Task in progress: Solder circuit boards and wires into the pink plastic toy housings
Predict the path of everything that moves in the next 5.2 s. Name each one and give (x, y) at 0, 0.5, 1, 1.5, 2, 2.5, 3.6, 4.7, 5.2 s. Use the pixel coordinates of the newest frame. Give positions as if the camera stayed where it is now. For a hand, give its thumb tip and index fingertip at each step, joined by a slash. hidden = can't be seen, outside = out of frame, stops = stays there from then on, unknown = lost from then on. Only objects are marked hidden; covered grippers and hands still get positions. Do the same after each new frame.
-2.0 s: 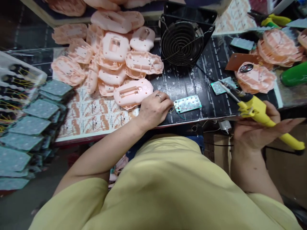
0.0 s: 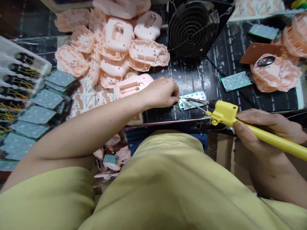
yellow soldering iron: (237, 121) (235, 124) (228, 127) (225, 126) (229, 126) stops
right hand: (229, 125)/(241, 115) (227, 128)/(239, 122) (216, 132)/(223, 131) (213, 133)/(220, 132) (227, 132)/(226, 129) (218, 130)/(223, 127) (223, 132)/(226, 131) (220, 131)/(223, 132) (220, 131)/(224, 133)

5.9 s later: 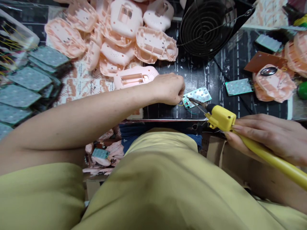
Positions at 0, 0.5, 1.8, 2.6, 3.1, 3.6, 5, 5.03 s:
yellow soldering iron: (235, 130) (251, 122) (219, 108) outside outside (240, 109) (200, 82) (200, 82)
green circuit board with wires: (197, 98) (197, 98) (206, 101) hidden hidden hidden hidden hidden
pink plastic toy housing: (136, 78) (136, 78) (136, 78) (136, 78) (136, 78) (136, 78) (157, 95) (157, 94)
left hand: (177, 98)/(178, 98) (176, 99)/(176, 99) (194, 94)/(179, 92) (188, 106)/(175, 102) (159, 122)/(154, 121) (119, 115)/(126, 109) (148, 93)/(154, 84) (149, 94)/(154, 83)
right hand: (227, 134)/(230, 135) (233, 132)/(263, 104) (208, 109)/(208, 105) outside (281, 110)/(293, 101) (215, 111)/(222, 110) (181, 98)/(182, 87) (181, 98)/(182, 87)

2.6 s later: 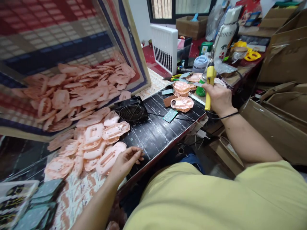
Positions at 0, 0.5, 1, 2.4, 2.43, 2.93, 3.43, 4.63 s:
yellow soldering iron: (210, 80) (199, 109) (169, 132) (146, 133) (146, 133) (145, 134) (146, 130) (156, 134)
pink plastic toy housing: (110, 158) (110, 158) (110, 158) (128, 157) (127, 157) (132, 161) (135, 153) (146, 141)
left hand: (144, 151)/(142, 152) (135, 173)/(136, 176) (109, 192)/(114, 183) (123, 160)/(126, 151) (124, 160)/(125, 151) (130, 165)/(128, 153) (135, 166)/(139, 152) (124, 165)/(125, 156)
right hand: (205, 90)/(202, 87) (191, 115)/(188, 111) (166, 139)/(160, 139) (146, 146)/(137, 143) (146, 146)/(137, 143) (146, 146)/(138, 145) (147, 142)/(141, 142) (158, 147)/(149, 144)

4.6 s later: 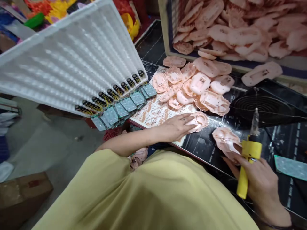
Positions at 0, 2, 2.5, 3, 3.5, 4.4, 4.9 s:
yellow soldering iron: (249, 155) (241, 142) (238, 142) (227, 131) (210, 123) (212, 116) (231, 122)
pink plastic toy housing: (227, 142) (211, 144) (210, 143) (207, 143) stops
pink plastic toy housing: (197, 121) (198, 125) (198, 125) (198, 125) (197, 125) (196, 124) (213, 124)
green and brown wired circuit board: hidden (153, 84) (152, 74) (197, 127) (189, 122) (180, 121) (188, 122)
green and brown wired circuit board: hidden hidden (149, 77) (191, 131) (168, 129) stops
green wired circuit board: hidden hidden (147, 81) (188, 135) (175, 135) stops
left hand: (191, 132)/(196, 125) (144, 75)/(147, 75) (144, 71)/(142, 67) (188, 117)/(186, 115) (176, 114)/(180, 113) (193, 113)/(192, 115) (204, 111)/(201, 111)
right hand: (226, 158)/(229, 150) (223, 146)/(223, 141) (221, 146)/(220, 141) (197, 144)/(207, 136) (199, 128)/(195, 124) (208, 129)/(204, 122) (219, 133)/(219, 126)

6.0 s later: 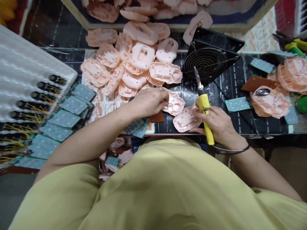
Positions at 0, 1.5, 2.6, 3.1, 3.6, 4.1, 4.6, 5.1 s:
yellow soldering iron: (204, 107) (206, 113) (212, 114) (213, 118) (204, 119) (208, 118) (204, 119) (222, 109)
left hand: (165, 101)/(165, 103) (164, 94)/(165, 96) (164, 94)/(165, 95) (163, 96)/(164, 96) (161, 99)/(161, 99) stops
right hand: (191, 128)/(194, 114) (198, 118)/(204, 115) (204, 118)/(211, 111) (203, 123)/(211, 115) (195, 124)/(203, 122) (198, 123)/(205, 121) (196, 123)/(202, 122) (203, 125)/(210, 109)

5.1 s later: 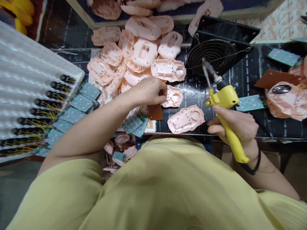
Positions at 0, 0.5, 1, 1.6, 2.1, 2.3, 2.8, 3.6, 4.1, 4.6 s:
yellow soldering iron: (225, 109) (207, 114) (201, 115) (203, 115) (202, 115) (202, 115) (202, 114) (200, 115) (216, 121) (234, 158)
pink plastic toy housing: (186, 119) (183, 121) (177, 120) (178, 120) (178, 119) (178, 119) (178, 118) (176, 118) (182, 124) (182, 124)
green and brown wired circuit board: (132, 124) (132, 124) (132, 124) (129, 130) (131, 128) (129, 129) (129, 129) (121, 118) (157, 130) (154, 131)
left hand: (163, 98)/(163, 99) (140, 93)/(140, 93) (129, 120)/(129, 120) (127, 123)/(127, 115) (135, 111)/(136, 110) (138, 114)/(137, 113) (137, 114)/(131, 113) (126, 103)/(118, 98) (171, 114)/(175, 116) (172, 119)/(172, 120)
right hand: (205, 125)/(212, 109) (196, 130)/(195, 121) (190, 128)/(188, 122) (190, 128)/(188, 121) (191, 127)/(188, 120) (190, 127)/(189, 121) (189, 127)/(188, 120) (189, 127)/(187, 122) (196, 131)/(197, 127) (222, 163)/(240, 158)

